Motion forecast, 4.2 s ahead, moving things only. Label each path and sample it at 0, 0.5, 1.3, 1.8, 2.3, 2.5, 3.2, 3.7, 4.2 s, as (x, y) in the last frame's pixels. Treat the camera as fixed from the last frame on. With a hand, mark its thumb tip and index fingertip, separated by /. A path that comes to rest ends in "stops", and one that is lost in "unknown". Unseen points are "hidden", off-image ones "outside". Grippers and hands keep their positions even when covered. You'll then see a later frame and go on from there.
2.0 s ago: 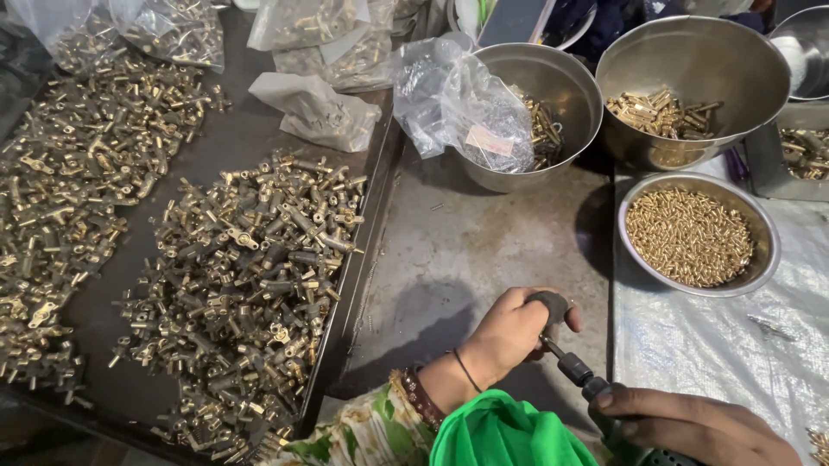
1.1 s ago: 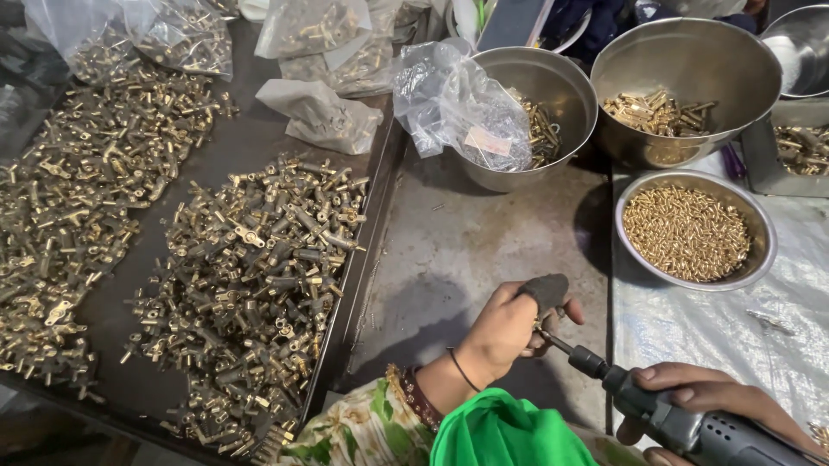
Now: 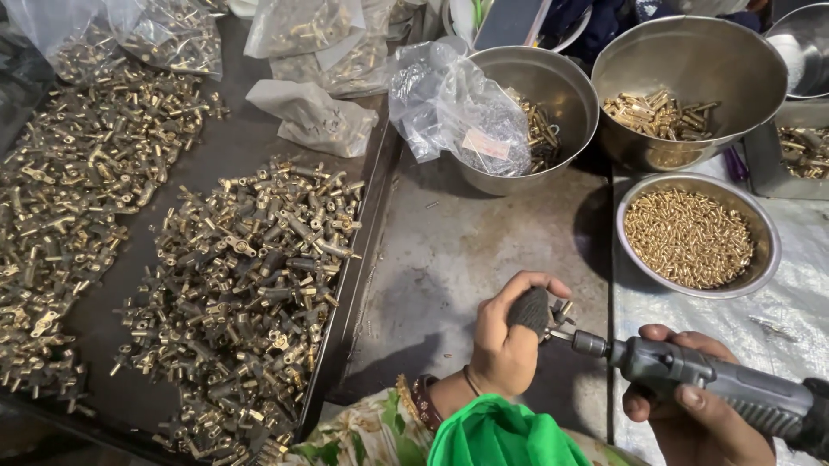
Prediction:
grey electric screwdriver: (700, 377) (697, 384) (715, 393) (693, 392) (694, 395) (695, 400) (692, 402) (683, 414) (677, 429)
left hand: (532, 303)/(561, 294) (499, 301)/(531, 290) (563, 330)/(567, 314) (546, 288)/(557, 312) (547, 271)/(566, 313) (542, 272)/(569, 307) (543, 277)/(569, 302) (552, 291)/(574, 308) (561, 295)/(582, 316)
right hand: (692, 395)/(683, 341) (666, 399)/(679, 345) (674, 404)/(702, 360) (649, 407)/(679, 357) (656, 410)/(681, 361) (655, 420)/(681, 365) (658, 425)/(681, 369) (647, 429)/(672, 382) (641, 440)/(654, 399)

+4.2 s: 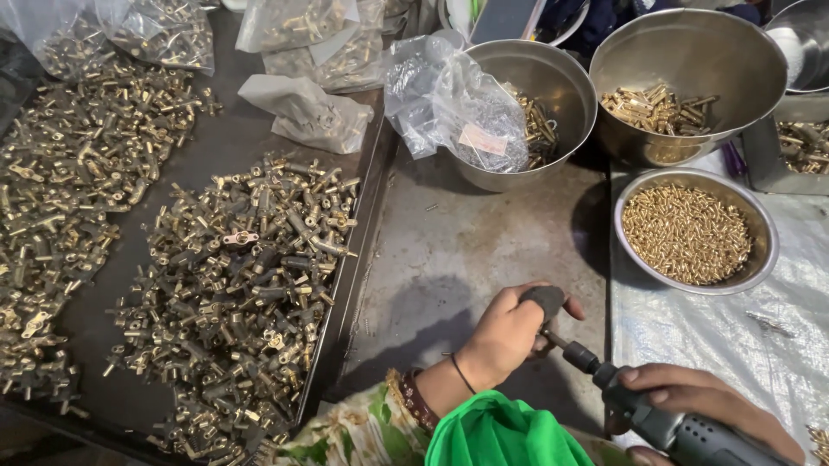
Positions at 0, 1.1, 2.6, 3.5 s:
grey electric screwdriver: (671, 428) (640, 383) (583, 20) (513, 87)
left hand: (555, 295)/(576, 316) (280, 277)/(264, 226) (279, 335)/(242, 297) (227, 329)/(236, 306)
right hand: (635, 440)/(648, 399) (615, 395)/(631, 357) (546, 71)/(568, 72) (639, 317)/(641, 305)

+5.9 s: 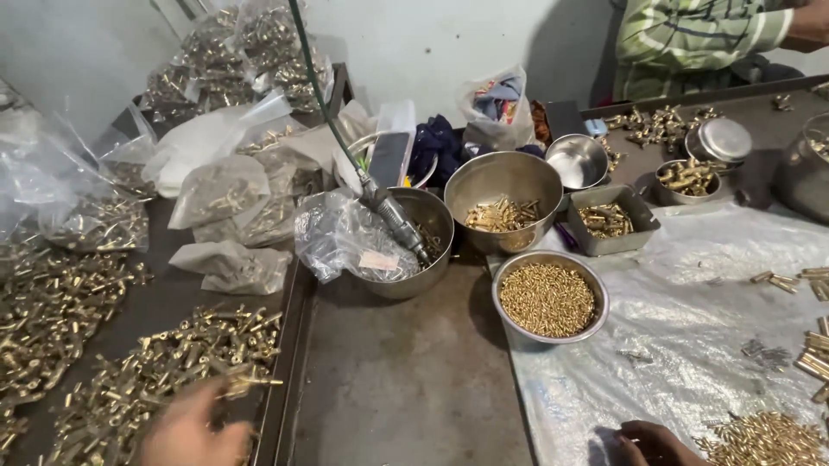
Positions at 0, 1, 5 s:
left hand: (240, 426)/(222, 379) (490, 335)/(490, 310) unknown

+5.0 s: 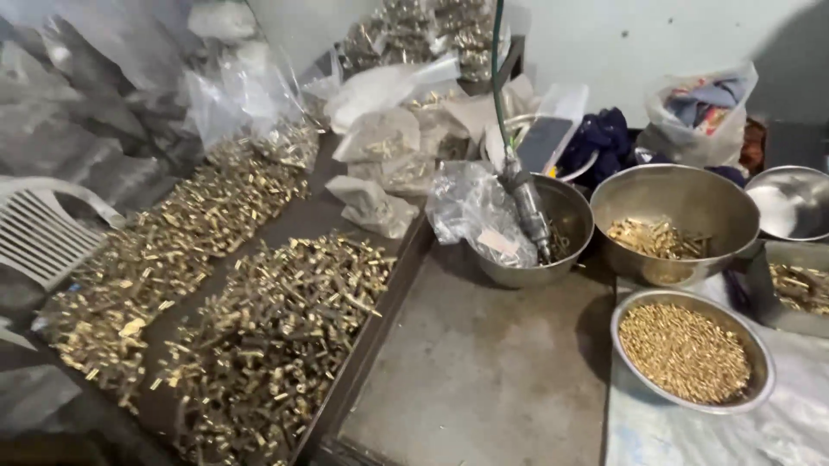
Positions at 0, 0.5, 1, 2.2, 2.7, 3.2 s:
clear plastic bag of springs: (478, 216) (461, 245) (559, 209) hidden hidden hidden

